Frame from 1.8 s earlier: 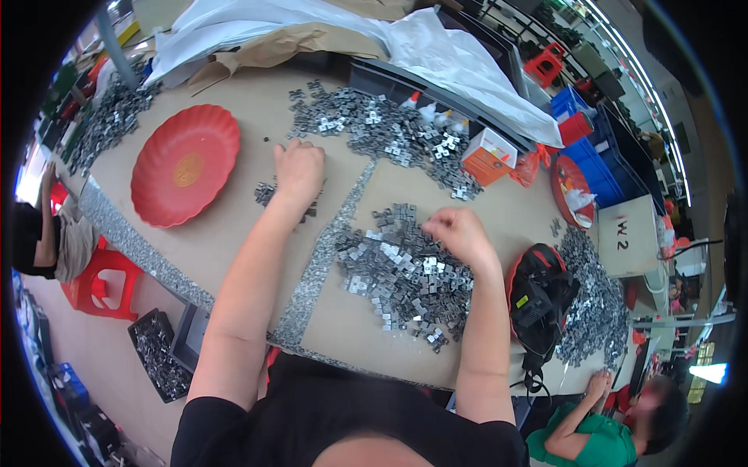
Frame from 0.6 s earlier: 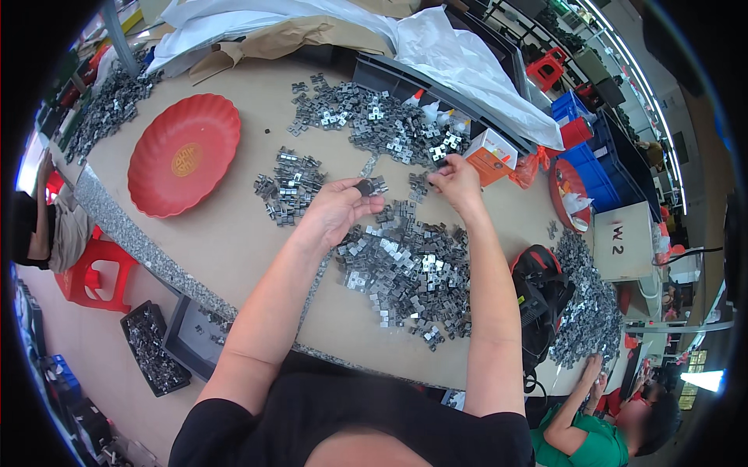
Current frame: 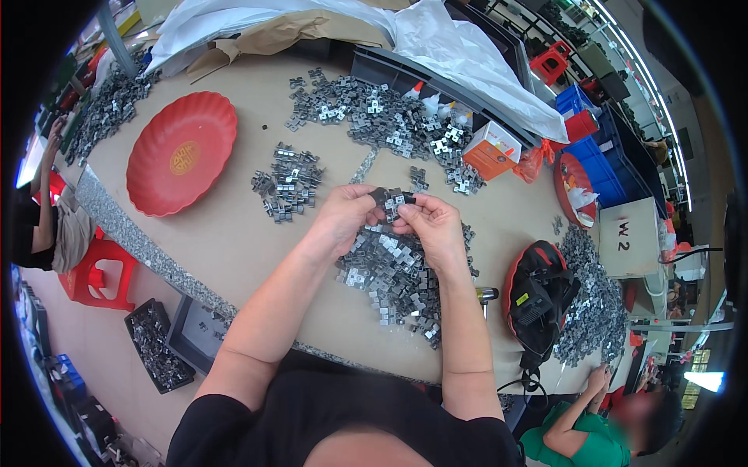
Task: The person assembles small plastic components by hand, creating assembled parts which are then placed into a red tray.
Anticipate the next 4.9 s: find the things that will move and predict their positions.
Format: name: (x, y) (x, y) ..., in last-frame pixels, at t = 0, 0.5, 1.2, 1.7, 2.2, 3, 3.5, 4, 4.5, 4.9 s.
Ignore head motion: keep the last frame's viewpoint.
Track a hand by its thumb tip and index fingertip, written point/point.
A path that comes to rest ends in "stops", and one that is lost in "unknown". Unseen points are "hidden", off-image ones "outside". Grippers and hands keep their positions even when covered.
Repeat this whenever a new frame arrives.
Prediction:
small metal hinge leaf with pin: (390, 198) (392, 204) (409, 202) hidden hidden hidden hidden hidden hidden hidden
small metal hinge leaf: (396, 207) (398, 212) (414, 204) hidden hidden hidden hidden hidden hidden hidden
small metal hinge leaf with pin: hidden hidden hidden hidden (366, 177) (387, 195) (387, 196) (393, 201) (398, 201) (406, 206)
small metal hinge leaf: hidden hidden hidden (416, 176) (419, 173) (400, 196) (397, 204) (400, 204) (405, 204) (410, 206)
left hand: (381, 199)/(390, 198) (385, 201)/(394, 200) (383, 221)/(397, 213) (319, 179)/(319, 170) (354, 180)/(362, 175) (378, 195)/(384, 193) (375, 195)/(381, 194) (383, 199)/(388, 197) (393, 216)/(399, 201) (391, 227)/(398, 224)
right hand: (404, 208)/(404, 198) (407, 213)/(404, 203) (417, 209)/(416, 209) (418, 225)/(424, 233) (420, 173)/(435, 165) (398, 205)/(408, 189) (391, 214)/(390, 215) (395, 215)/(398, 222) (412, 209)/(409, 210) (417, 212)/(415, 215)

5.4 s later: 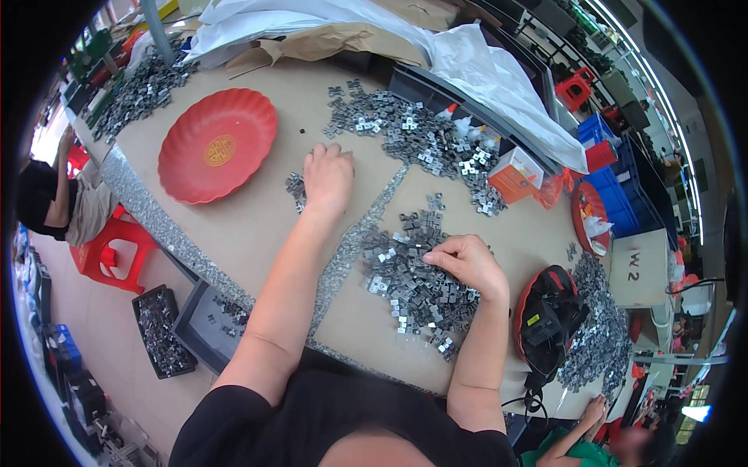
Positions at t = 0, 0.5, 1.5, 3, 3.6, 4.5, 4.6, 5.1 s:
small metal hinge leaf with pin: hidden (393, 173) (426, 213) (435, 221) hidden hidden hidden hidden
small metal hinge leaf: (435, 202) (441, 201) (434, 220) (439, 222) hidden hidden hidden hidden
small metal hinge leaf with pin: hidden hidden hidden hidden (381, 183) (420, 209) (420, 209) (423, 214)
small metal hinge leaf: hidden hidden hidden hidden (490, 207) (427, 217) stops
left hand: (345, 173)/(351, 156) (381, 176)/(389, 170) (420, 216)/(429, 207) (395, 214)/(410, 200) (377, 192)/(378, 182) (412, 212)/(421, 202) (413, 212)/(422, 202) (417, 215)/(428, 206)
right hand: (435, 255)/(439, 257) (446, 209)/(450, 194) (442, 221)/(445, 224) (441, 228)/(441, 228) (485, 213)/(501, 214) (435, 220)/(435, 217) (434, 221)/(434, 217) (440, 223)/(436, 218)

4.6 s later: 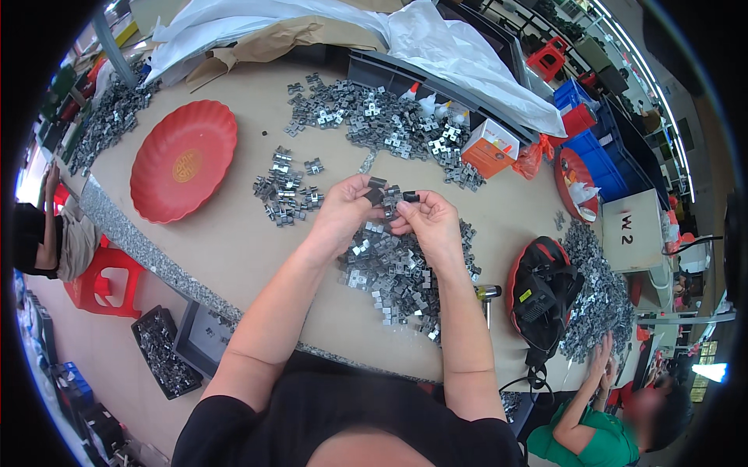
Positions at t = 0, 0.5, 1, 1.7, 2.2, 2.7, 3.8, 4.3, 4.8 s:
small metal hinge leaf with pin: (387, 195) (391, 200) (399, 208) (408, 202) hidden hidden hidden hidden hidden
small metal hinge leaf: (395, 202) (399, 206) (406, 212) (414, 202) hidden hidden hidden hidden hidden
small metal hinge leaf with pin: hidden hidden hidden hidden hidden (385, 171) (400, 207) (407, 209) (413, 211)
small metal hinge leaf: hidden hidden hidden hidden (469, 178) (422, 192) (407, 208) (415, 210) (417, 211)
left hand: (380, 199)/(389, 188) (384, 202)/(394, 191) (393, 215)/(400, 198) (376, 206)/(387, 193) (320, 175)/(322, 169) (367, 184)/(375, 162) (394, 217)/(402, 210) (403, 221)/(411, 209) (375, 217)/(379, 209)
right hand: (403, 205)/(403, 201) (409, 206)/(406, 202) (411, 211)/(408, 208) (416, 206)/(416, 208) (458, 185)/(467, 194) (435, 193)/(434, 185) (411, 217)/(409, 212) (420, 221)/(420, 217) (422, 214)/(419, 214)

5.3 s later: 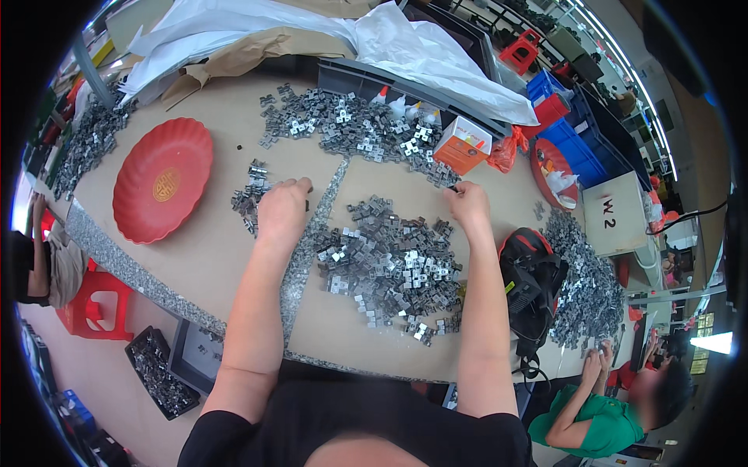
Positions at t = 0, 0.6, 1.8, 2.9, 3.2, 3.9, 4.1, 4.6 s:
small metal hinge leaf with pin: hidden (341, 186) (371, 206) (390, 218) (387, 213) hidden hidden hidden
small metal hinge leaf: hidden (427, 182) (377, 214) (398, 217) (394, 213) hidden hidden hidden
small metal hinge leaf with pin: hidden hidden hidden hidden hidden (353, 187) (359, 193) (371, 206)
small metal hinge leaf: hidden hidden hidden hidden hidden (419, 176) (425, 171) (378, 216)
left hand: (294, 206)/(305, 191) (333, 185)/(347, 183) (365, 204)/(372, 206) (371, 228)/(382, 219) (363, 227)/(374, 218) (339, 196)/(348, 192) (345, 195)/(355, 194) (360, 204)/(367, 205)
right hand: (444, 194)/(452, 199) (437, 191)/(442, 183) (385, 214)/(387, 205) (398, 218)/(400, 220) (402, 215)/(400, 216) (418, 190)/(422, 174) (423, 185)/(427, 172) (387, 217)/(388, 203)

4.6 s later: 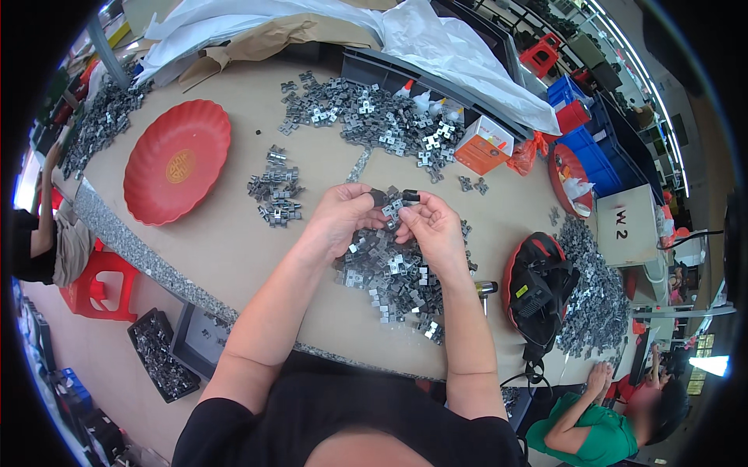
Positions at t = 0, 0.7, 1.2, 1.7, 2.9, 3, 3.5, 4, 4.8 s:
small metal hinge leaf with pin: (389, 200) (392, 208) (403, 208) (416, 219) hidden hidden hidden hidden hidden
small metal hinge leaf: (395, 210) (399, 213) (411, 209) (420, 220) hidden hidden hidden hidden hidden
small metal hinge leaf with pin: hidden hidden hidden hidden (382, 193) (386, 197) (388, 203) (391, 205) (411, 201)
left hand: (378, 197)/(385, 199) (385, 206)/(389, 204) (396, 226)/(405, 217) (334, 194)/(334, 187) (369, 197)/(379, 192) (371, 199)/(381, 194) (380, 202)/(385, 201) (384, 216)/(390, 204) (355, 194)/(356, 182)
right hand: (405, 212)/(406, 197) (408, 213)/(406, 203) (417, 215)/(417, 220) (425, 211)/(428, 227) (414, 208)/(418, 184) (404, 216)/(409, 191) (399, 216)/(404, 199) (400, 217)/(403, 208) (415, 207)/(414, 209)

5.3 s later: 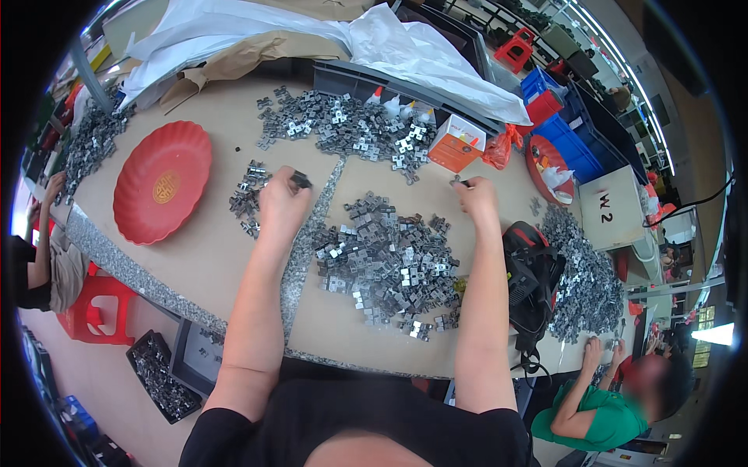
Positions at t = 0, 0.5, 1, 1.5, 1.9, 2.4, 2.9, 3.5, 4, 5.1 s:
small metal hinge leaf with pin: (302, 181) (342, 191) (354, 195) (361, 203) (362, 206) (373, 206) (379, 212) hidden hidden hidden
small metal hinge leaf: (457, 181) (457, 183) (367, 205) (367, 210) (368, 210) (373, 206) (375, 212) hidden hidden hidden
small metal hinge leaf with pin: hidden hidden hidden hidden hidden hidden hidden (324, 190) (346, 196) (371, 206)
small metal hinge leaf: hidden hidden hidden hidden hidden hidden hidden (410, 171) (397, 197) (379, 206)
left hand: (302, 193)/(297, 183) (335, 198)/(342, 185) (350, 200)/(355, 190) (356, 207)/(362, 200) (360, 212)/(365, 204) (365, 221)/(374, 201) (323, 227)/(334, 211) (312, 212)/(330, 192) (339, 206)/(351, 195) (360, 221)/(368, 208)
right hand: (447, 186)/(456, 196) (452, 188)/(467, 182) (384, 209)/(384, 197) (379, 215)/(383, 197) (381, 217)/(381, 202) (385, 217)/(383, 213) (382, 217)/(383, 217) (403, 179)/(425, 173) (395, 199)/(396, 190) (383, 214)/(384, 215)

